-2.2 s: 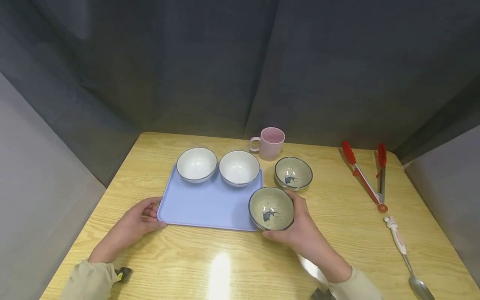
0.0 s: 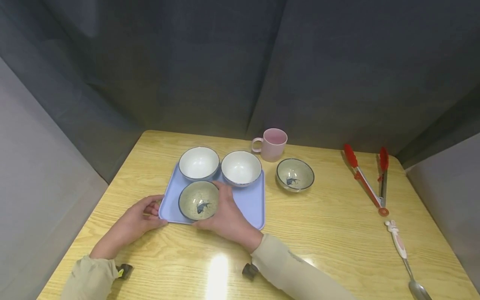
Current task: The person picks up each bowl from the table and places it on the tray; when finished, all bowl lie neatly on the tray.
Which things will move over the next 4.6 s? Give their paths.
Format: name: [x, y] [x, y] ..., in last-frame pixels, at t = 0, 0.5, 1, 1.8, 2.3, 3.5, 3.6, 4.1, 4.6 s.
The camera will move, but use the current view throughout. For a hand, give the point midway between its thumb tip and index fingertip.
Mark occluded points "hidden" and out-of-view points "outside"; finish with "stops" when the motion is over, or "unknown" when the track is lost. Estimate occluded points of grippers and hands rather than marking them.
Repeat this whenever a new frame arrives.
right hand: [212, 200] [206, 201] [205, 199] [207, 198] [213, 193] [265, 166] [270, 165] [292, 163] [304, 164]

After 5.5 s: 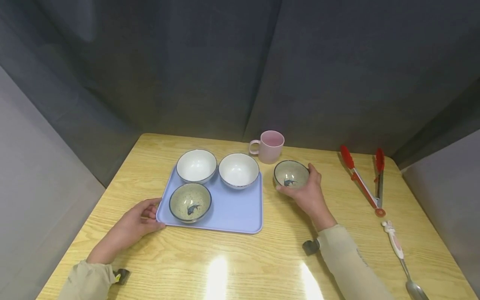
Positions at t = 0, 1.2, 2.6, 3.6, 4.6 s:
beige bowl with blue fish pattern: [292, 177] [291, 177] [288, 176] [272, 183] [253, 197]
right hand: [301, 173] [300, 177] [298, 175] [282, 184] [262, 198]

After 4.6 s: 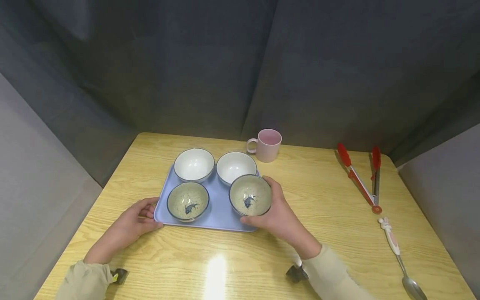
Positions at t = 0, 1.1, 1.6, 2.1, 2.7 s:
beige bowl with blue fish pattern: [251, 196] [234, 207] stops
right hand: [260, 196] [245, 206] stops

